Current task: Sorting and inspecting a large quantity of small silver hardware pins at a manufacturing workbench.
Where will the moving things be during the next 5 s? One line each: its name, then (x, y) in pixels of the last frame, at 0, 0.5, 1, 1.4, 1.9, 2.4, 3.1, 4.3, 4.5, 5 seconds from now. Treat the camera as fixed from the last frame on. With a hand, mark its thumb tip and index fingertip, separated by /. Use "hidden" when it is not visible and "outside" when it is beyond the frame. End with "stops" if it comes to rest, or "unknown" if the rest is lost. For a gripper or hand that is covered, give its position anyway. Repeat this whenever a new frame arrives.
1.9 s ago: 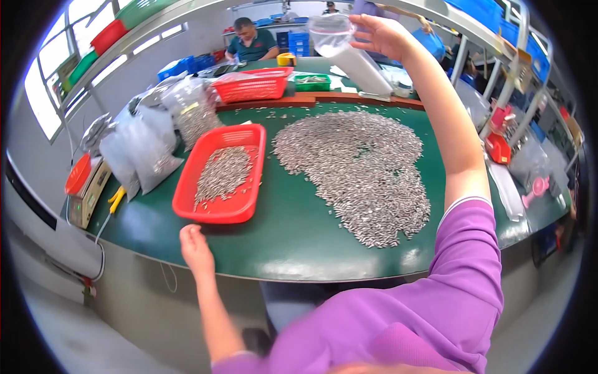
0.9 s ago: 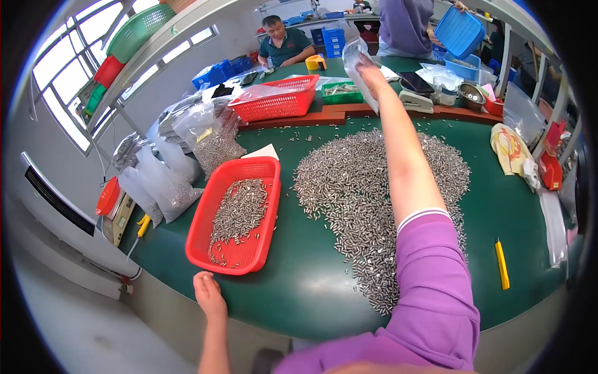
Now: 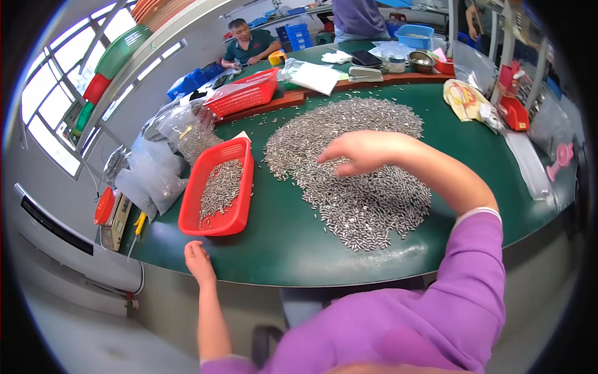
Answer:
handful of small silver pins: hidden hidden (350, 187) (356, 194) (375, 208) (364, 206) (376, 210) stops
left hand: (194, 242)/(200, 244) (317, 174)/(328, 183) (344, 183)/(360, 191) (353, 191)/(362, 194) (371, 208)/(373, 210) (361, 200)/(370, 208) (371, 207)/(377, 209) stops
right hand: (341, 174)/(322, 160) (392, 191)/(387, 181) (388, 190)/(391, 187) (389, 188)/(390, 182) (385, 208)/(381, 194) (388, 193)/(387, 187) (385, 207)/(377, 192) (392, 204)/(384, 190) (388, 211)/(385, 203) (384, 206)/(378, 194)

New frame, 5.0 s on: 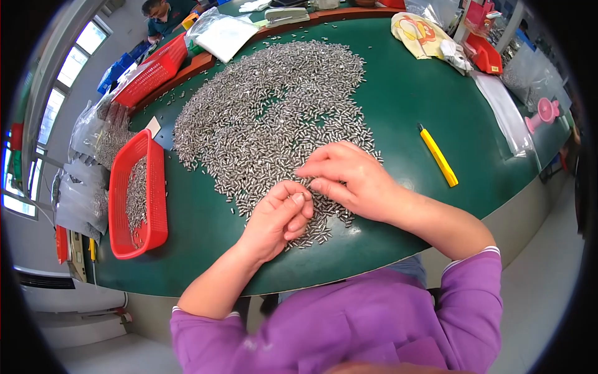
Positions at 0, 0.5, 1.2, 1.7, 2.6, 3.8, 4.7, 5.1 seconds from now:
handful of small silver pins: (304, 195) (299, 199) (294, 198) (294, 203) (297, 208) (306, 202) (305, 201) (302, 200)
left hand: (300, 195)/(307, 191) (294, 190)/(307, 190) (288, 189)/(303, 192) (291, 196)/(300, 193) (298, 192)/(307, 195) (307, 199)/(312, 194) (304, 198)/(305, 200) (300, 192)/(310, 199)
right hand: (316, 188)/(306, 173) (323, 179)/(318, 171) (319, 182)/(318, 175) (319, 182)/(318, 173) (326, 184)/(314, 170) (319, 198)/(304, 185) (319, 205)/(314, 193) (337, 182)/(329, 169)

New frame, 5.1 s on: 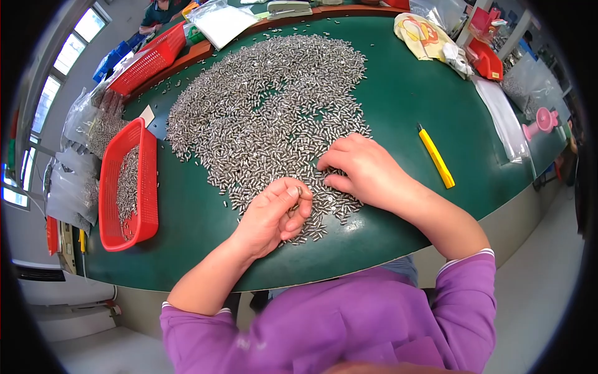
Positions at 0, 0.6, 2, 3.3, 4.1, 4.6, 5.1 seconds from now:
left hand: (296, 187)/(306, 194) (303, 194)/(309, 189) (287, 183)/(301, 187) (302, 191)/(309, 192) (301, 191)/(307, 193) (289, 188)/(305, 186) (288, 190)/(299, 183)
right hand: (333, 178)/(326, 164) (314, 193)/(297, 176) (326, 176)/(323, 169) (319, 187)/(301, 165) (312, 193)/(304, 183) (324, 171)/(319, 163) (326, 171)/(323, 166)

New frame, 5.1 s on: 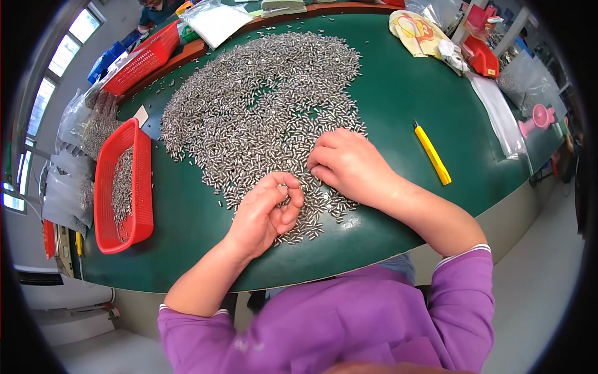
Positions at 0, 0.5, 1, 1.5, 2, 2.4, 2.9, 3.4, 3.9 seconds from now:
handful of small silver pins: (284, 195) (285, 197) (286, 199) (285, 192) (298, 193) (286, 192) (289, 194) (282, 189) (294, 186)
left hand: (283, 188)/(294, 181) (286, 183)/(295, 187) (287, 183)/(296, 187) (294, 190)/(298, 187) (298, 194)/(300, 187) (283, 184)/(292, 190) (288, 186)/(297, 191) stops
right hand: (321, 169)/(318, 164) (327, 165)/(325, 159) (327, 180)/(326, 176) (325, 179)/(321, 173) (312, 190)/(309, 183) (330, 172)/(324, 157) (327, 170)/(322, 164) (324, 170)/(323, 165) (317, 179)/(315, 168)

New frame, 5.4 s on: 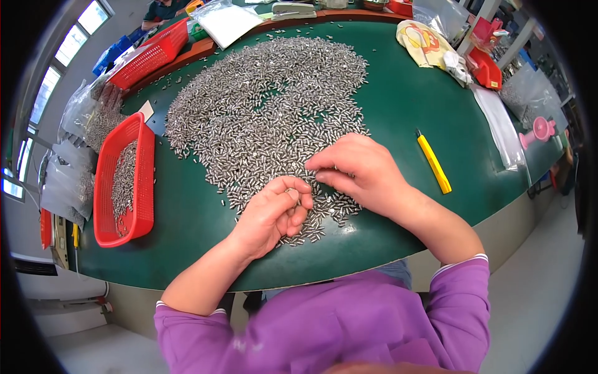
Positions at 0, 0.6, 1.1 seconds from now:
handful of small silver pins: (295, 198) (296, 191) (284, 191)
left hand: (296, 191)/(306, 187) (294, 188)/(299, 187) (281, 183)/(289, 185)
right hand: (323, 177)/(317, 165) (317, 190)/(300, 170) (368, 202)/(360, 167)

